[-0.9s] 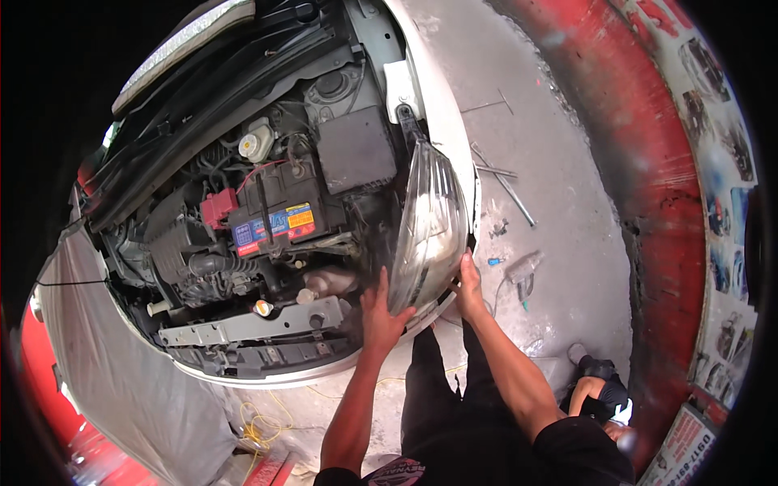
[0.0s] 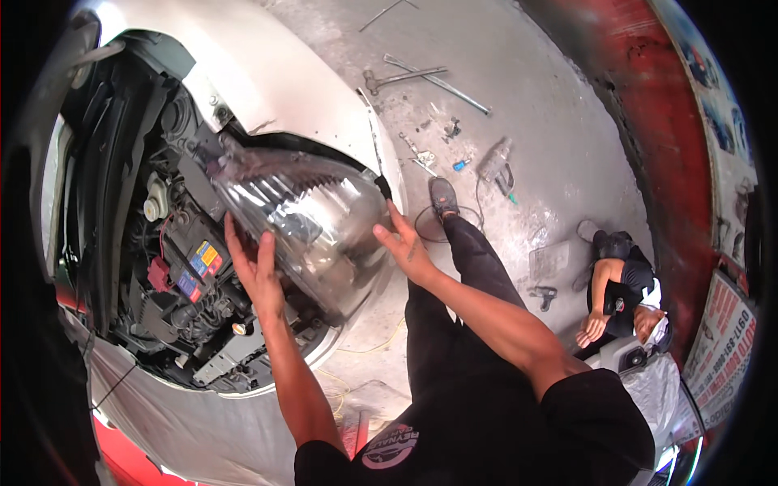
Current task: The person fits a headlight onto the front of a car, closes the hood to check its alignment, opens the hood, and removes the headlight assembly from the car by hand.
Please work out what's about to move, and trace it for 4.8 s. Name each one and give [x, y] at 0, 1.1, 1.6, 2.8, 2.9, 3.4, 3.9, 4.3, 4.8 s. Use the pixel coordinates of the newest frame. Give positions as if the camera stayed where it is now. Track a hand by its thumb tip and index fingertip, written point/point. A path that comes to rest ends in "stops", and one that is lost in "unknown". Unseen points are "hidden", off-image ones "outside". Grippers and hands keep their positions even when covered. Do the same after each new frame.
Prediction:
clear-lens headlight assembly with black housing: [308, 225] [308, 271] [323, 277] [351, 215] [357, 211] [352, 213] [340, 199] [482, 259] [525, 294]
left hand: [265, 233]/[233, 214] [233, 318]/[228, 292] [257, 336]/[250, 311] [305, 248]/[268, 237] [319, 246]/[274, 233] [326, 261]/[263, 244] [305, 315]/[231, 287] [509, 382]/[390, 307] [474, 356]/[450, 299]
right hand: [374, 231]/[390, 207] [391, 256]/[392, 232] [404, 244]/[401, 222] [427, 185]/[410, 183] [424, 183]/[410, 179] [397, 180]/[385, 178] [423, 128]/[406, 127] [587, 172]/[560, 156] [606, 267]/[590, 246]

